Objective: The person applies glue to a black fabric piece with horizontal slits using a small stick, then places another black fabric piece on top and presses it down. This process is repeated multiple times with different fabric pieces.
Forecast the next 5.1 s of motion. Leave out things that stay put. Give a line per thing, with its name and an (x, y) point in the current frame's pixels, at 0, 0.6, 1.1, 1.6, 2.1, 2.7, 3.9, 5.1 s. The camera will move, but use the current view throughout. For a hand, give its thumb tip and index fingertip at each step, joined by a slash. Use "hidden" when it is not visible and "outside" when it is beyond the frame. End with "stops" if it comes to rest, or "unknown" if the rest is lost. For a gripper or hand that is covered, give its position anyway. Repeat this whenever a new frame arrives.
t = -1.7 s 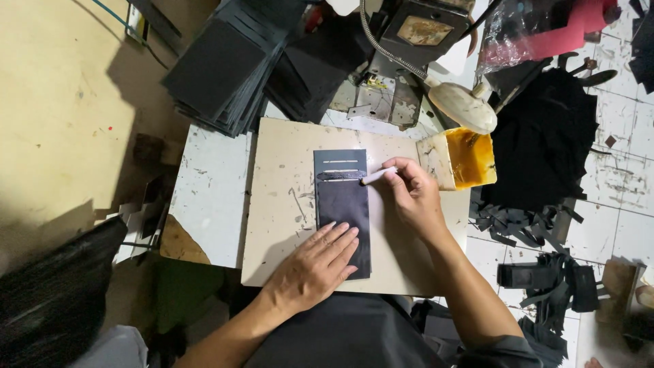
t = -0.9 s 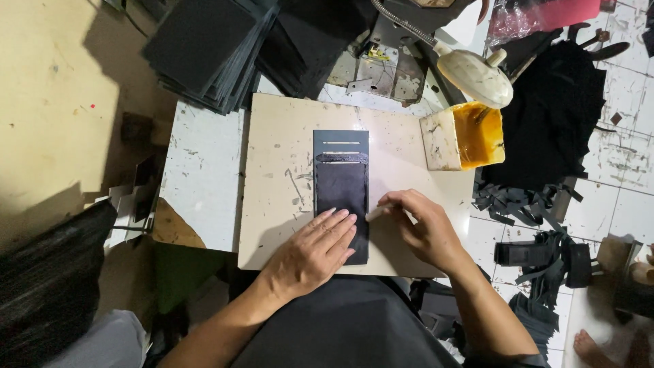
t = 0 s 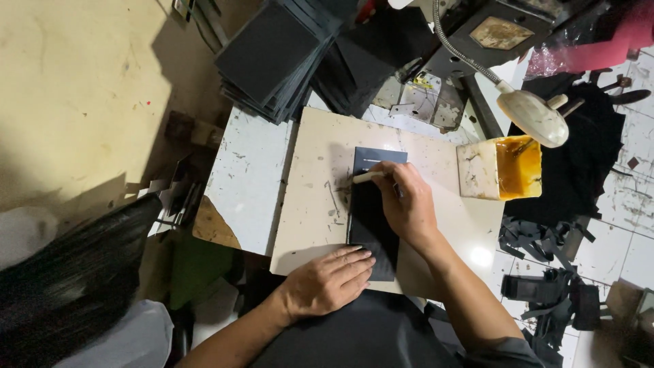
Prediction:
small white glue applicator stick: (369, 177) (379, 217) (363, 209) (440, 159) (431, 146) stops
black slitted wallet panel with fabric lining: (372, 214) (376, 207) (376, 196) (374, 213) stops
left hand: (366, 284)/(371, 269) (364, 273)/(370, 263) (362, 277)/(367, 267) (360, 280)/(369, 265) (361, 278)/(366, 268) (367, 273)/(369, 266) (364, 203)/(352, 209) (363, 190)/(348, 202)
right hand: (378, 181)/(375, 171) (391, 226)/(388, 212) (373, 213)/(368, 204) (441, 186)/(440, 167) (420, 199)/(422, 171) (402, 253)/(401, 228) (403, 208)/(412, 190) (395, 191)/(410, 184)

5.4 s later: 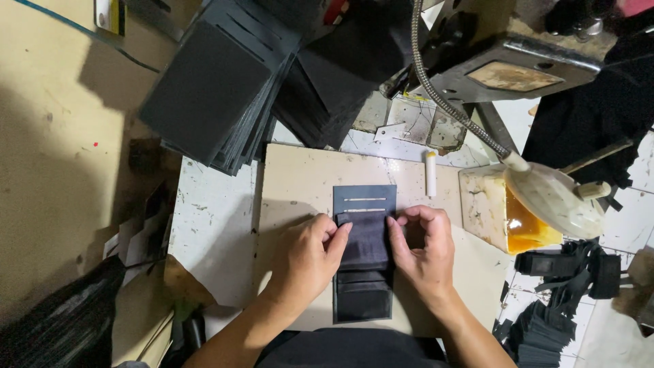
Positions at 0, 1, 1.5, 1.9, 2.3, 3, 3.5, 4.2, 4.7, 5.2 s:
black slitted wallet panel with fabric lining: (365, 254) (357, 254) (363, 257) (363, 259) (365, 258) (361, 250) (365, 258) (362, 274) (357, 267) (334, 246)
left hand: (350, 228)/(333, 241) (341, 227)/(330, 236) (346, 248)/(343, 220) (346, 248)/(343, 220) (362, 252)/(360, 216) (321, 223)/(338, 216) (366, 253)/(365, 215) (363, 354)/(361, 346) (337, 250)/(313, 213) (343, 231)/(358, 205)
right hand: (391, 220)/(407, 214) (358, 250)/(360, 218) (370, 234)/(389, 199) (377, 211)/(412, 169) (385, 211)/(420, 170) (337, 219)/(356, 178) (390, 211)/(422, 175) (326, 224)/(352, 167) (381, 266)/(391, 194) (554, 355)/(514, 252)

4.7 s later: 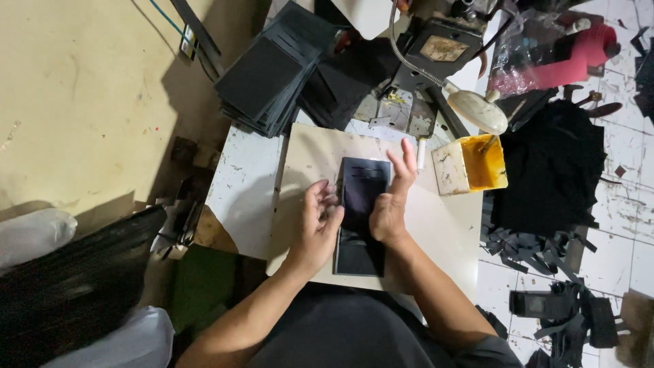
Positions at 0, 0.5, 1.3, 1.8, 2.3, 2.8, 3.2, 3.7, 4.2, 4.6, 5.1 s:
small white glue applicator stick: (421, 153) (421, 153) (421, 153) (421, 153) (421, 153) (424, 150) (503, 172) (490, 164) (486, 176) (489, 202) (386, 181)
black slitted wallet panel with fabric lining: (362, 216) (341, 214) (330, 215) (339, 214) (339, 212) (341, 208) (338, 213) (338, 217) (331, 214) (334, 211) (334, 209)
left hand: (344, 210)/(325, 184) (349, 198)/(360, 180) (376, 244)/(370, 208) (372, 240)/(338, 187) (365, 242)/(329, 187) (353, 213)/(337, 179) (347, 219)/(341, 189) (343, 216)/(343, 193) (335, 199)/(339, 190) (357, 236)/(359, 209) (361, 245)/(356, 215)
right hand: (381, 196)/(385, 148) (506, 221)/(468, 160) (443, 182)/(409, 125) (415, 183)/(384, 135) (390, 193)/(370, 133) (403, 167)/(410, 160) (498, 175)/(509, 170) (488, 165)/(493, 155) (491, 171)/(496, 162) (496, 200)/(496, 189) (391, 180)/(389, 172)

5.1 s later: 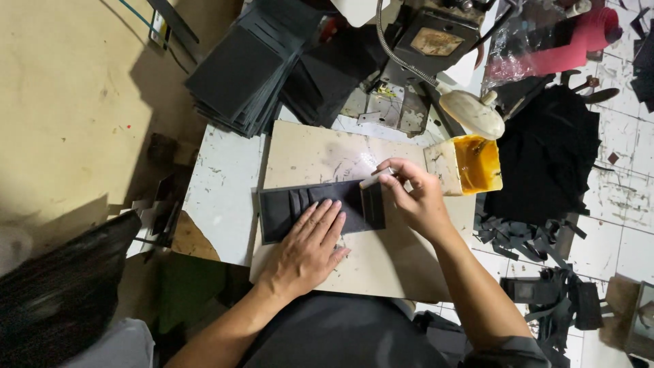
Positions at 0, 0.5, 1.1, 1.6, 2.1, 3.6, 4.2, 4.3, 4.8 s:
small white glue applicator stick: (375, 179) (368, 182) (364, 179) (368, 174) (371, 185) (491, 177) (389, 180) (387, 179) (383, 207)
black slitted wallet panel with fabric lining: (322, 210) (322, 209) (323, 208) (322, 207) (327, 209) (342, 226) (348, 217) (348, 217) (348, 211)
left hand: (350, 246)/(345, 214) (351, 241)/(345, 211) (349, 240)/(345, 210) (350, 241)/(344, 210) (348, 212)/(342, 192) (328, 226)/(315, 199) (362, 268)/(364, 237) (361, 268)/(364, 238) (359, 260)/(363, 235)
right hand: (379, 178)/(377, 170) (370, 182)/(369, 173) (370, 181)/(367, 174) (372, 177)/(369, 171) (372, 189)/(370, 181) (493, 176)/(497, 165) (396, 182)/(391, 174) (392, 180)/(387, 172) (389, 212)/(383, 199)

